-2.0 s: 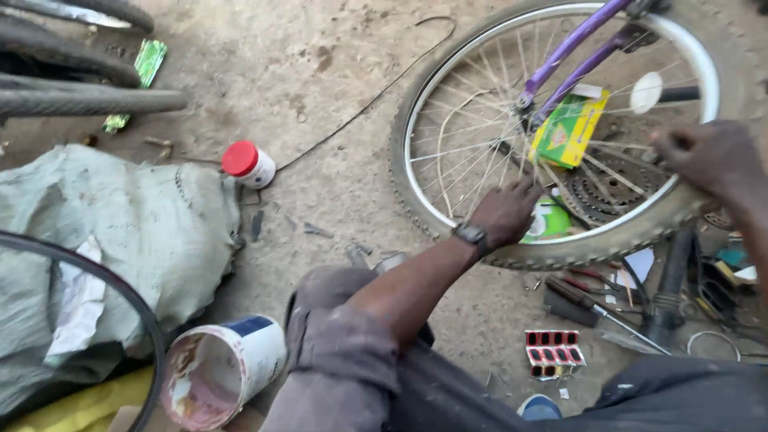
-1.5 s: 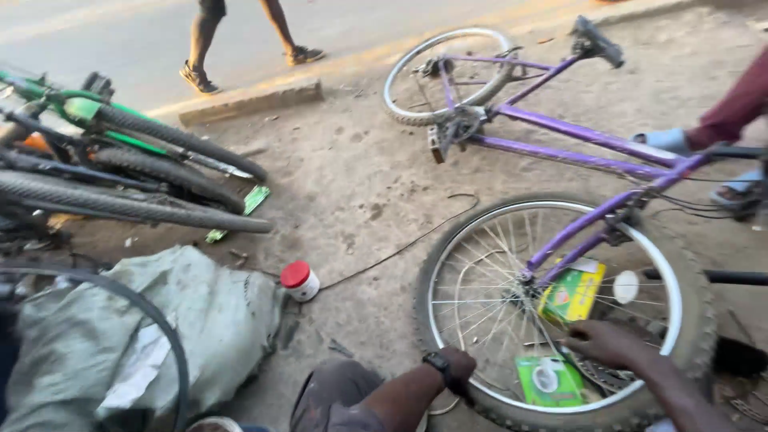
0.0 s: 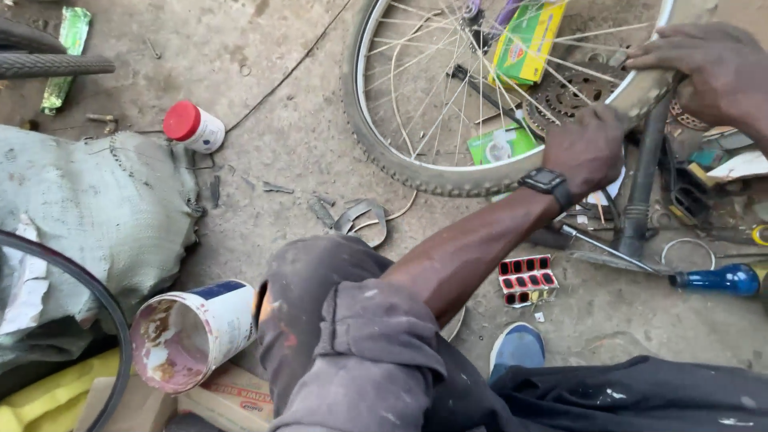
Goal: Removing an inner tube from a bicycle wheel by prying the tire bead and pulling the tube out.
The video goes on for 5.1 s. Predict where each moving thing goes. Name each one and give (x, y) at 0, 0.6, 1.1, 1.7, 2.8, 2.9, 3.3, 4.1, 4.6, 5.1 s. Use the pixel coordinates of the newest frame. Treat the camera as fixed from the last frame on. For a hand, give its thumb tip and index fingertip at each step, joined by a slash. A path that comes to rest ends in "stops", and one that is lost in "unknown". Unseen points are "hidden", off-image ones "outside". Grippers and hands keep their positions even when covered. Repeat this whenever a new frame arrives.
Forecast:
bicycle front wheel with knobby tire: (510, 42) (511, 63) (512, 69) (510, 71) (502, 70) stops
left hand: (616, 129)/(606, 131) (394, 152)/(395, 154) (372, 169)/(396, 160) (379, 166)/(387, 168) (406, 203)/(418, 187) (423, 213)/(436, 199) (441, 223)/(450, 207) (439, 220)/(451, 211) stops
right hand: (679, 75)/(630, 61) (464, 204)/(466, 175) (418, 211)/(416, 184) (409, 200)/(416, 181) (471, 220)/(483, 212) (470, 221)/(481, 215) (500, 218)/(498, 202) (493, 221)/(493, 211) (495, 212)/(495, 210) (485, 225)/(488, 210)

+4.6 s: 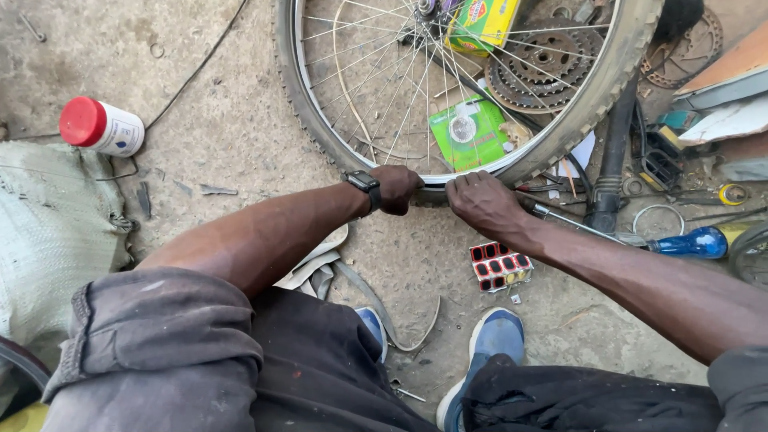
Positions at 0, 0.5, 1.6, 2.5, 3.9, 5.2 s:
bicycle front wheel with knobby tire: (458, 30) (462, 33) (477, 30) (467, 31) (464, 31) (457, 34)
left hand: (402, 200)/(412, 198) (406, 203)/(416, 201) (410, 213)/(414, 198) (352, 207)/(365, 181) (367, 178)/(371, 170) (401, 156)/(404, 164)
right hand: (463, 196)/(463, 194) (454, 212)/(455, 194) (447, 188)/(450, 175) (373, 164)/(364, 162) (381, 174)/(384, 173) (410, 156)/(417, 155)

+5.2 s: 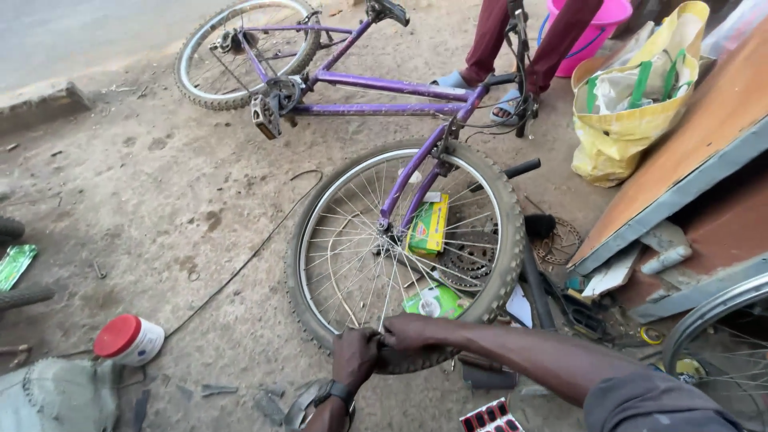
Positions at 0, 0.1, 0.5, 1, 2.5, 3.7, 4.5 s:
dark grey rubber inner tube: (394, 343) (391, 343) (402, 336) (410, 336) (419, 258) (412, 276) (412, 276)
left hand: (377, 337)/(380, 345) (383, 336)/(380, 346) (412, 350)/(390, 346) (409, 360)/(389, 343) (392, 372)/(372, 346) (331, 366)/(330, 354) (330, 366)/(333, 362)
right hand: (385, 338)/(391, 337) (390, 339)/(399, 333) (409, 319)/(421, 326) (427, 343)/(431, 325) (423, 249)/(444, 250) (360, 358)/(356, 354) (340, 382)/(351, 381)

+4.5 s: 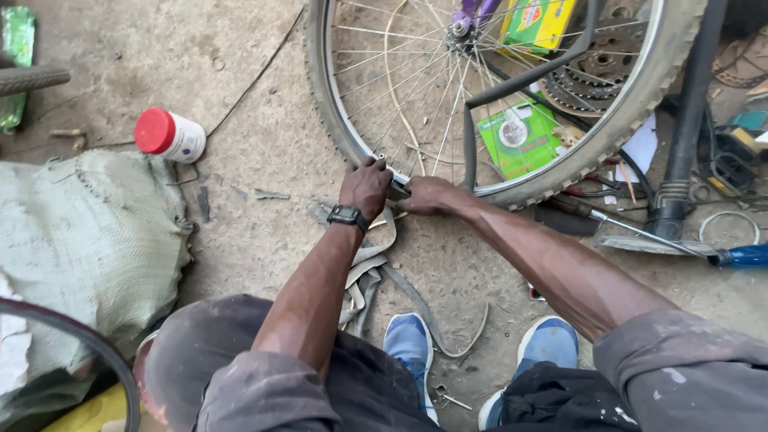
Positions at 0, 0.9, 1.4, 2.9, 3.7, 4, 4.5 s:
dark grey rubber inner tube: (510, 88) (510, 88) (510, 88) (510, 88) (498, 92) (513, 93) (475, 96)
left hand: (385, 187)/(388, 182) (385, 188)/(393, 181) (390, 187)/(389, 188) (392, 197)/(389, 192) (395, 210)/(391, 194) (394, 206)/(388, 189) (403, 219)/(393, 195)
right hand: (396, 207)/(407, 206) (405, 219)/(408, 208) (401, 211)/(404, 202) (416, 225)/(410, 211) (409, 204)/(419, 199) (436, 211)/(450, 203) (434, 103)/(443, 117)

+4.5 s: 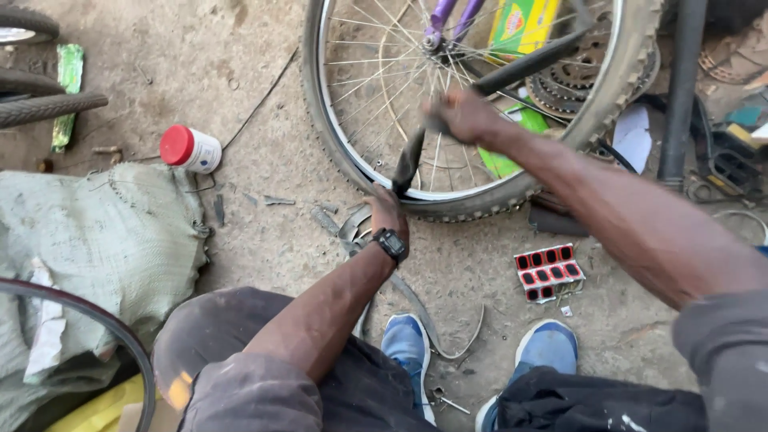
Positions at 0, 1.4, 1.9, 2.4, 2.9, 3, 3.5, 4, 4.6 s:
bicycle front wheel with knobby tire: (474, 58) (452, 57) stops
dark grey rubber inner tube: (462, 98) (491, 91) (472, 96) (478, 101) (474, 111) (473, 111) (467, 109) (462, 93) (443, 45)
left hand: (401, 219)/(392, 197) (452, 76)/(446, 49) (450, 80)/(447, 56) (450, 86)/(447, 65) (447, 92)/(445, 68) (448, 92)/(446, 67) (447, 92)/(445, 72) (453, 99)/(439, 95) (392, 39)/(414, 51)
right hand: (422, 106)/(432, 119) (546, 129)/(537, 79) (457, 102)/(453, 78) (478, 84)/(463, 65) (477, 79)/(473, 73) (487, 63)/(487, 52) (461, 101)/(469, 96) (528, 31)/(515, 42) (435, 71)/(446, 71)

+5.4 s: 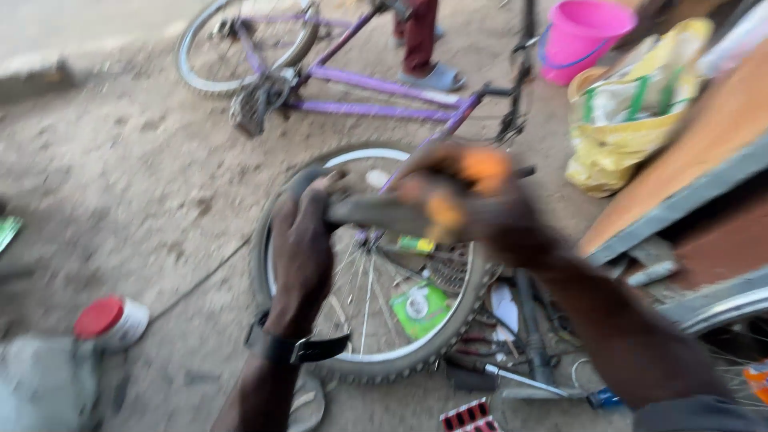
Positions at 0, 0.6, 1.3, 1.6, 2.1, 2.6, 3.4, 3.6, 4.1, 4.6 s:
dark grey rubber inner tube: (366, 211) (378, 380) (458, 281) (390, 284) (349, 307) (336, 296) (396, 262) (436, 236) (454, 244) (443, 238)
left hand: (324, 178)/(340, 169) (314, 260)/(313, 261) (504, 417)/(497, 430) (380, 269)/(394, 264) (240, 207)/(252, 196) (271, 207)/(279, 209) (386, 234)/(402, 234) (441, 226)/(453, 234) (463, 243)/(467, 257) (453, 239)/(460, 265)
right hand: (409, 185)/(393, 174) outside (447, 239)/(459, 235) (401, 270)/(408, 269) (429, 237)/(428, 239) (373, 304)/(342, 268) (432, 354)/(441, 359) (451, 382)/(448, 380) (446, 377)/(445, 384) (430, 376)/(439, 374)

